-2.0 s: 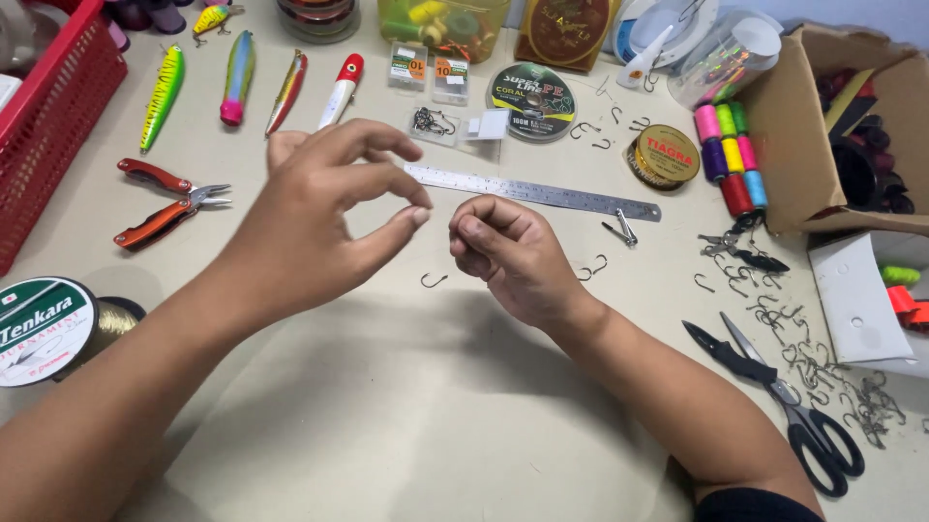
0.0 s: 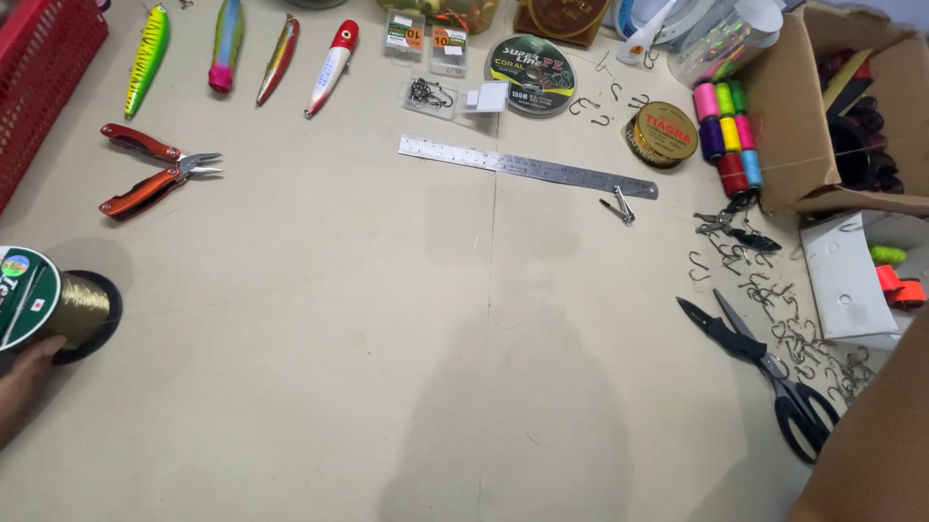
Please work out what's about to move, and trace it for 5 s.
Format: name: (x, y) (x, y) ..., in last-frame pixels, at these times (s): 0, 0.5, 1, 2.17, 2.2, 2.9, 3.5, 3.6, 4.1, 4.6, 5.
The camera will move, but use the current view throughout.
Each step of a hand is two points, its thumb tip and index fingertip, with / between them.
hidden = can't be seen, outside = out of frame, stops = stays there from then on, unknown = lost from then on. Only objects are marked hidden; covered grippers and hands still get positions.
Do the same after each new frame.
Tenkara spool of gold fishing line: (49, 307) (105, 293) stops
clear fishing line rig with hooks: hidden (605, 229) (526, 188) (508, 190) (508, 190) (509, 180) (527, 173) (527, 175) (521, 183) (505, 179) (507, 188)
left hand: (27, 328)/(49, 306) (165, 372)/(137, 322) (482, 191)/(530, 178) (491, 185)/(474, 186) (493, 185)/(474, 186) (491, 157)/(468, 175) (528, 147)/(551, 137) (539, 148)/(558, 143) (514, 166)/(515, 178) (491, 156)/(489, 172) (501, 169)/(499, 172)

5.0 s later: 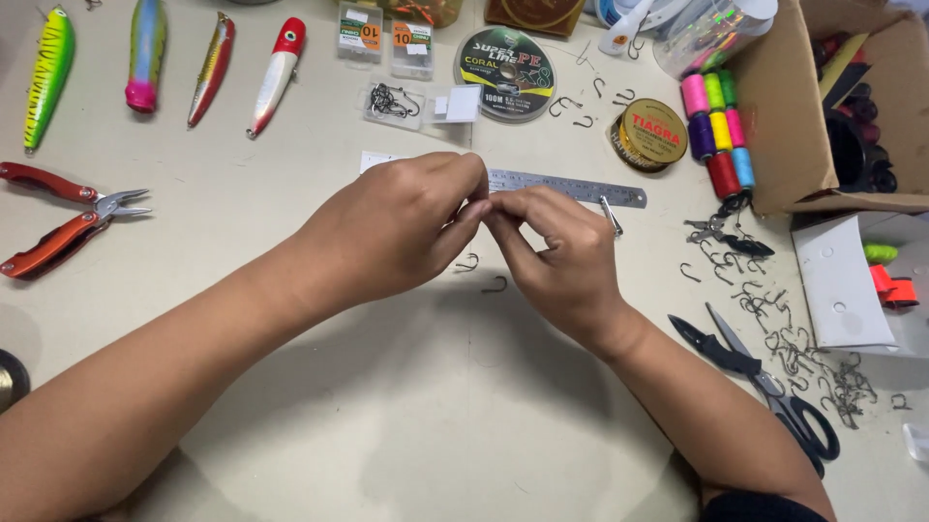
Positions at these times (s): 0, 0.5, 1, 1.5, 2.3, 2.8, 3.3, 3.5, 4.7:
clear fishing line rig with hooks: (482, 226) (484, 227) (495, 221) (491, 215) (491, 216) (488, 219) (496, 221) (504, 227) (489, 220)
left hand: (473, 205)/(472, 208) (476, 210)/(491, 201) (489, 194)/(496, 197) (509, 182)/(504, 168) (501, 183)/(498, 201) (486, 197)/(478, 206) (492, 199)/(492, 210) (506, 212)/(511, 224) (476, 195)/(486, 198)
right hand: (492, 207)/(479, 203) (499, 203)/(488, 202) (517, 188)/(513, 182) (507, 240)/(551, 168) (512, 200)/(508, 173) (518, 186)/(504, 177) (530, 181)/(515, 182) (530, 183)/(511, 179) (526, 190)/(517, 140)

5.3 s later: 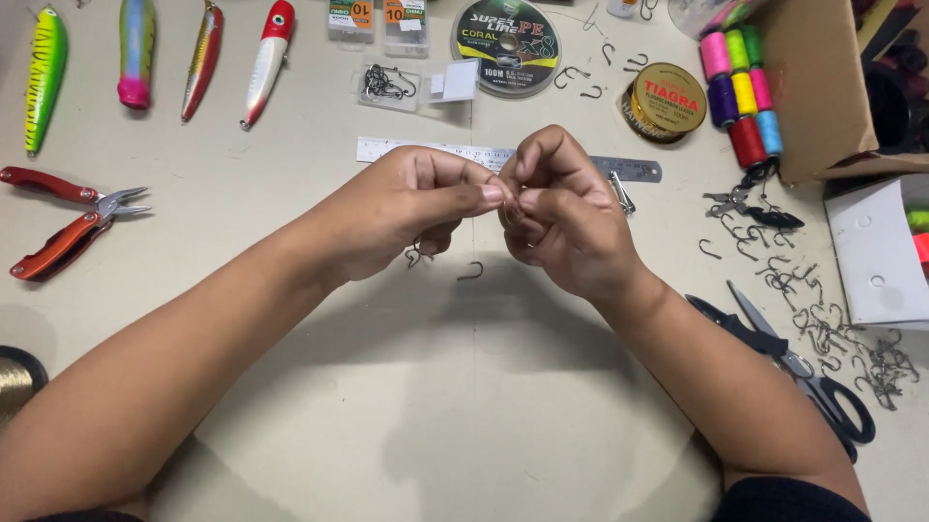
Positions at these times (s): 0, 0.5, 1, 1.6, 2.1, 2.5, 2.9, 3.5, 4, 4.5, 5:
clear fishing line rig with hooks: (491, 212) (499, 223) (500, 209) (489, 203) (484, 199) (484, 189) (486, 184) (472, 175) (482, 183) stops
left hand: (496, 198)/(515, 209) (502, 211)/(510, 221) (486, 193)/(489, 191) (478, 177)/(478, 180) (480, 191)/(498, 197) (482, 178)/(494, 178) (473, 177)/(486, 172) (447, 162)/(459, 166) (456, 180)/(467, 182) (464, 193)/(475, 196) (468, 190)/(479, 191)
right hand: (519, 198)/(522, 164) (526, 171)/(518, 165) (530, 163)/(526, 159) (522, 172)/(532, 130) (505, 181)/(530, 176) (503, 190)/(500, 170) (508, 175)/(502, 166) (505, 172)/(502, 171) (522, 178)/(511, 181) (542, 167)/(532, 170) (547, 161)/(538, 163)

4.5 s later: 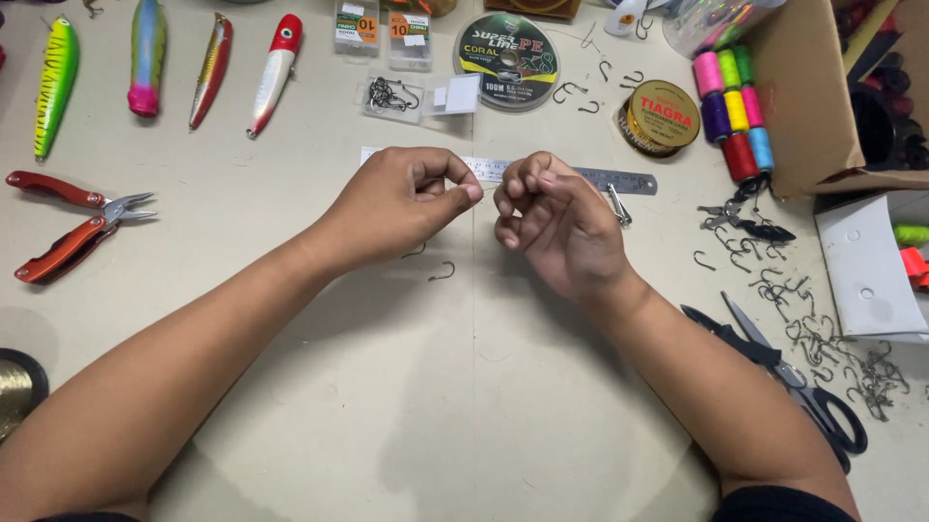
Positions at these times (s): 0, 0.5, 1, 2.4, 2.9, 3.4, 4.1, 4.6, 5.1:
clear fishing line rig with hooks: (485, 194) (489, 194) (483, 189) (460, 180) (461, 179) (469, 184) (478, 184) (463, 186) (459, 184)
left hand: (465, 202)/(476, 205) (469, 199)/(479, 201) (457, 182)/(467, 189) (431, 142)/(437, 163) (432, 142)/(439, 169) (439, 139)/(451, 181) (432, 135)/(457, 177) (431, 142)/(442, 184) (426, 138)/(441, 180)
right hand: (541, 178)/(532, 181) (546, 172)/(537, 174) (513, 176)/(507, 165) (503, 179)/(500, 186) (533, 172)/(526, 179) (511, 183)/(507, 189) (524, 177)/(521, 186) (516, 191)/(517, 200) (516, 188)/(515, 176)

